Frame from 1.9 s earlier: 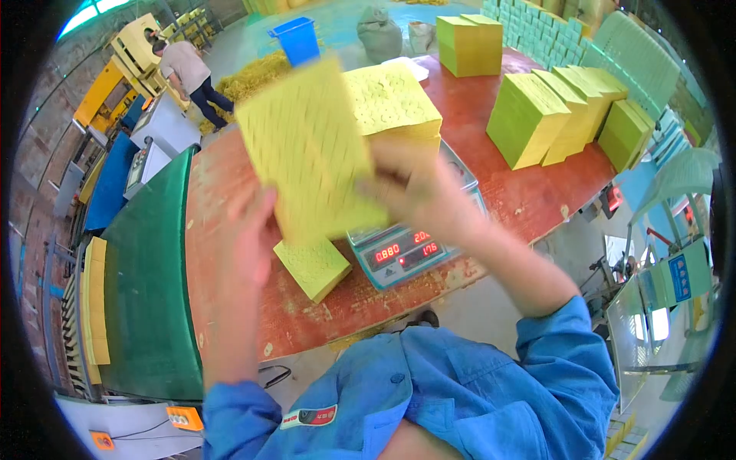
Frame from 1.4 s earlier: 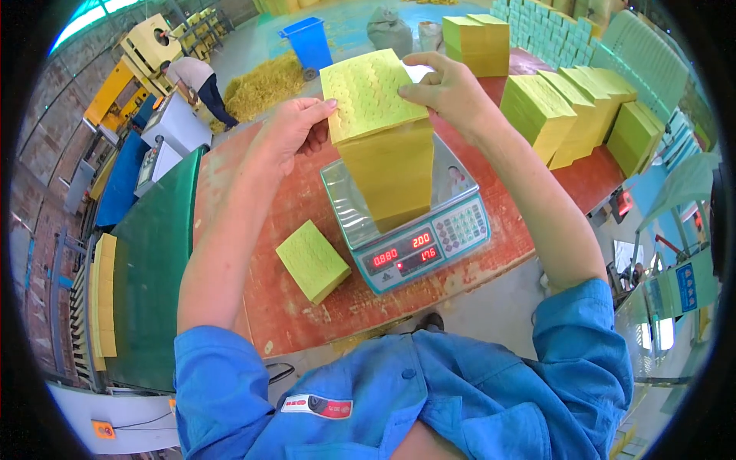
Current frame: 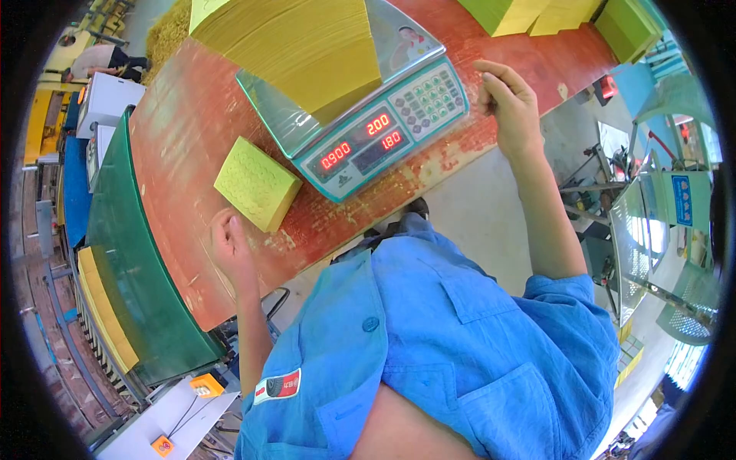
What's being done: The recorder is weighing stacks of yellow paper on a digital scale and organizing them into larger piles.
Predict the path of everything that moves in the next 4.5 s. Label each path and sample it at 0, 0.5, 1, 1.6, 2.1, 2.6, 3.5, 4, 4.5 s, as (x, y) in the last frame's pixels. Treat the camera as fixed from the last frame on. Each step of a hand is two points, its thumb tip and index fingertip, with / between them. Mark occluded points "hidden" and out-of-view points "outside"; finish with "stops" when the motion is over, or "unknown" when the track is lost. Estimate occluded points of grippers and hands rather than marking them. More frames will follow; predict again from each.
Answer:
tall stack of yellow paper: (299, 52) (299, 52) (299, 52) (280, 45) (279, 71) (205, 235) (190, 238) (196, 231) (178, 235)
short stack of yellow paper: (258, 184) (253, 172) hidden hidden hidden (207, 104) stops
left hand: (234, 221)/(232, 217) (281, 207)/(260, 177) (173, 84)/(172, 69) (174, 49)/(197, 60) (174, 72)/(199, 79) (188, 279)/(195, 257) (200, 283)/(197, 267) (197, 289)/(184, 279) (165, 334)/(158, 318)
right hand: (489, 76)/(477, 67) (489, 73)/(477, 65) (437, 37)/(424, 34) (341, 14)/(329, 34) (379, 108)/(356, 116) (235, 194)/(258, 176) (216, 223)/(212, 187) (252, 219)/(243, 176) (206, 242)/(198, 187)

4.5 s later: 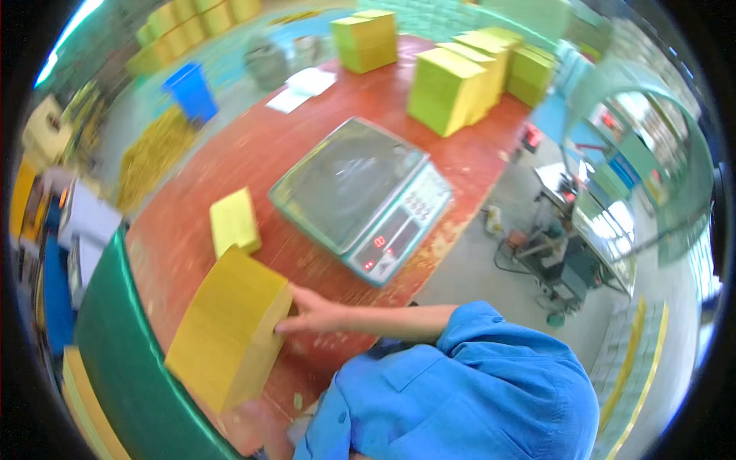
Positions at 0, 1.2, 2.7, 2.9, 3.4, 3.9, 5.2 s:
tall stack of yellow paper: (230, 331) (506, 147) (557, 83) (544, 88) stops
short stack of yellow paper: (235, 221) (235, 221) (235, 221) (235, 221) (235, 221) (235, 221) (289, 130)
left hand: (195, 443)/(186, 426) (508, 131)/(503, 140) (555, 75)/(544, 80) (548, 103)/(530, 103) (413, 437)/(401, 425) outside outside
right hand: (278, 331)/(263, 280) (528, 147)/(515, 155) (551, 131)/(548, 126) (538, 153)/(533, 151) (483, 267)/(479, 271) (411, 303)/(405, 309) (307, 135)/(295, 136)

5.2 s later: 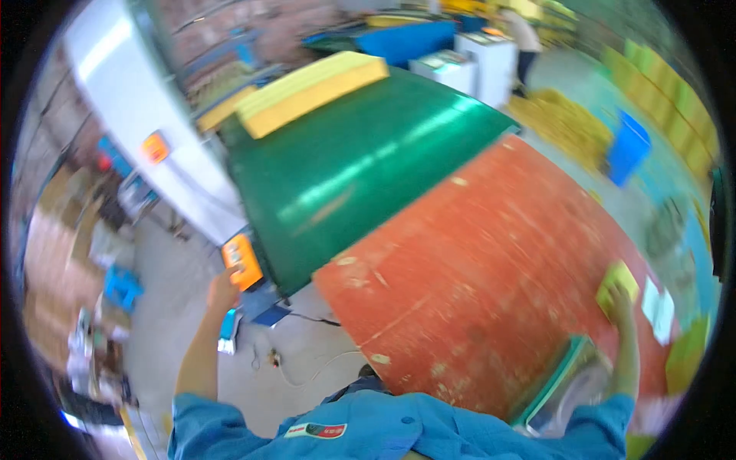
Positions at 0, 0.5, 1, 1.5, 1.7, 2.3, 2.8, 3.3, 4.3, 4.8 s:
left hand: (237, 282)/(241, 266) (234, 283)/(240, 266) (249, 275)/(251, 267) (244, 277)/(248, 267) (244, 275)/(247, 268) (242, 273)/(244, 267) (240, 274)/(242, 266) (243, 270)/(247, 250) (296, 232)/(306, 223) (501, 445)/(508, 448)
right hand: (612, 306)/(611, 293) (560, 253)/(560, 228) (471, 318)/(474, 298) (453, 396)/(460, 377) (449, 402)/(457, 384) (443, 403)/(452, 384) (440, 402)/(450, 384) (437, 397)/(447, 382) (425, 396)/(428, 386) outside

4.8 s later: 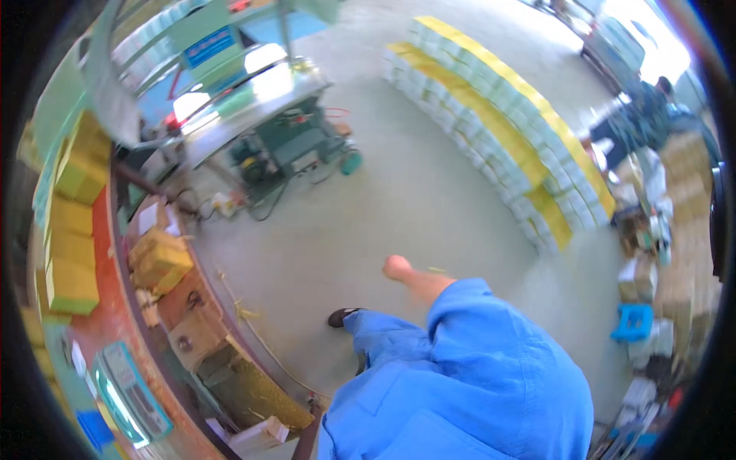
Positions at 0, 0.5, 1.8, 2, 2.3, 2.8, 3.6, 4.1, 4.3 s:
left hand: (172, 364)/(168, 354) outside outside outside outside outside outside stops
right hand: (388, 272)/(389, 271) (432, 289)/(434, 290) (274, 450)/(284, 450) outside outside outside outside outside outside/(282, 454)

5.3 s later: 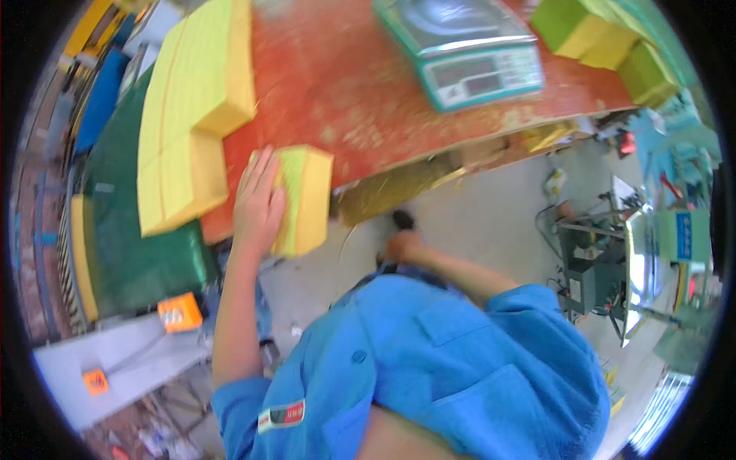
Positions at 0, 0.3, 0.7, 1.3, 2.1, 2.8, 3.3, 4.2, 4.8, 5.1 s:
block of yellow paper: (294, 200) (287, 203) (390, 36) outside outside stops
block of yellow paper: (224, 101) (224, 101) (224, 101) (224, 101) (323, 128) (328, 148) (337, 150) stops
left hand: (278, 191)/(274, 158) (265, 201)/(248, 180) (344, 71)/(350, 58) (287, 55)/(280, 60) (325, 133)/(310, 105) (334, 157)/(325, 121) (336, 170)/(338, 129) unknown
right hand: (374, 250)/(384, 248) (331, 199)/(311, 202) (433, 61)/(419, 12) (485, 7)/outside (419, 121)/(411, 104) (385, 202)/(383, 201) (372, 176)/(369, 182) (354, 230)/(361, 239) (360, 193)/(359, 202) (359, 202)/(359, 210)

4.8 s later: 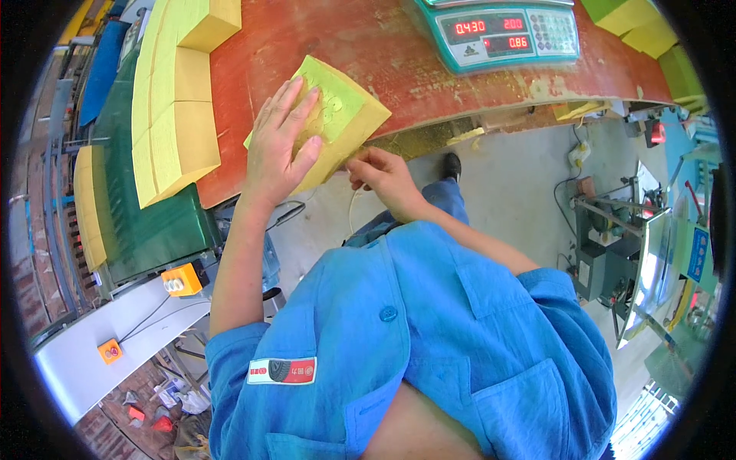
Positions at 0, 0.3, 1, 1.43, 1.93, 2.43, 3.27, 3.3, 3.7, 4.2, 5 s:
block of yellow paper: (321, 121) (321, 119) (321, 116) (322, 114) (320, 107) (302, 123) (350, 117) (356, 103) hidden hidden outside
right hand: (351, 162)/(351, 172) (350, 173)/(351, 181) (343, 179)/(350, 183) (359, 199)/(364, 199) (375, 187)/(379, 189) (310, 108)/(286, 75) (398, 103)/(399, 53) (422, 71)/(422, 31) unknown

